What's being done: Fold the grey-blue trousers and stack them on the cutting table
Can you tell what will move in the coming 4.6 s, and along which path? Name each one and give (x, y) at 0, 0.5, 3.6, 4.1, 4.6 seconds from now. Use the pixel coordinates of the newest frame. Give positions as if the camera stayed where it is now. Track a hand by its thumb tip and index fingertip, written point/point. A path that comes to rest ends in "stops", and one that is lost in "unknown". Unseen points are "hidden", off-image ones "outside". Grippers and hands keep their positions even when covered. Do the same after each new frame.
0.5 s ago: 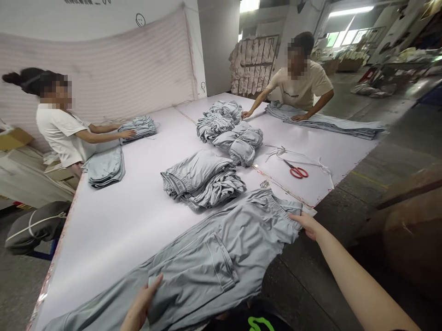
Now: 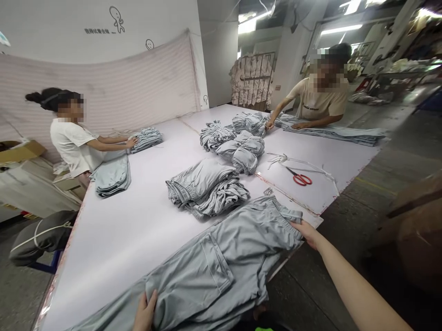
grey-blue trousers: (207, 268) (210, 267) (260, 208) stops
left hand: (156, 288)/(153, 286) (165, 291)/(160, 281) unknown
right hand: (286, 221)/(286, 218) (286, 214)/(288, 212) (198, 208)/(194, 193) (204, 169)/(200, 169) (232, 167)/(230, 169)

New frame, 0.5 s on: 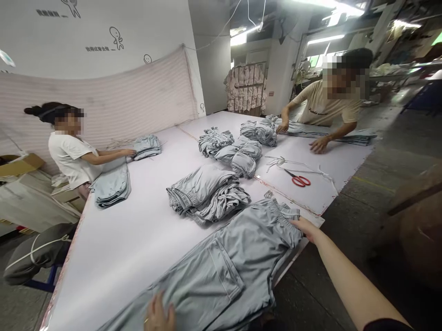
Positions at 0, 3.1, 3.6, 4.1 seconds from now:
grey-blue trousers: (214, 274) (261, 211) stops
right hand: (288, 215)/(290, 214) (199, 213)/(195, 199) (204, 174)/(201, 174) (231, 172)/(230, 173)

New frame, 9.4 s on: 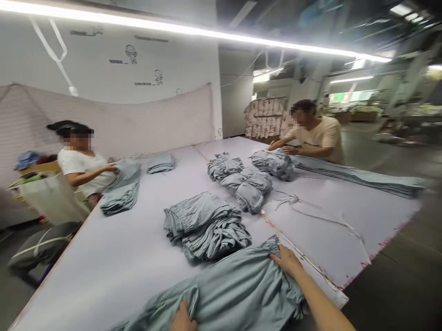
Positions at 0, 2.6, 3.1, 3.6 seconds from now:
grey-blue trousers: (224, 296) (228, 268) stops
right hand: (274, 254)/(277, 249) (205, 270)/(203, 261) (195, 212)/(192, 208) (224, 200)/(219, 197)

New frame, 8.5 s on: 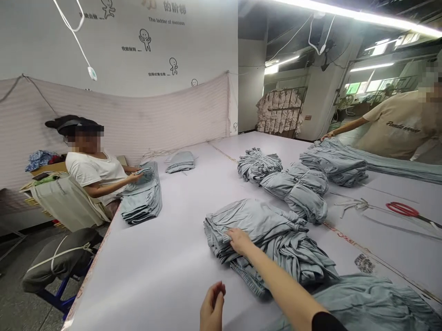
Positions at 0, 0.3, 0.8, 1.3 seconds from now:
grey-blue trousers: (249, 222) (245, 221) (245, 220) (274, 244)
left hand: (223, 291)/(221, 284) (218, 244)/(215, 243) (224, 232)/(222, 227) (210, 253)/(210, 247)
right hand: (231, 241)/(224, 233) (246, 218)/(242, 219) (247, 217)/(244, 219) (314, 196)/(305, 192)

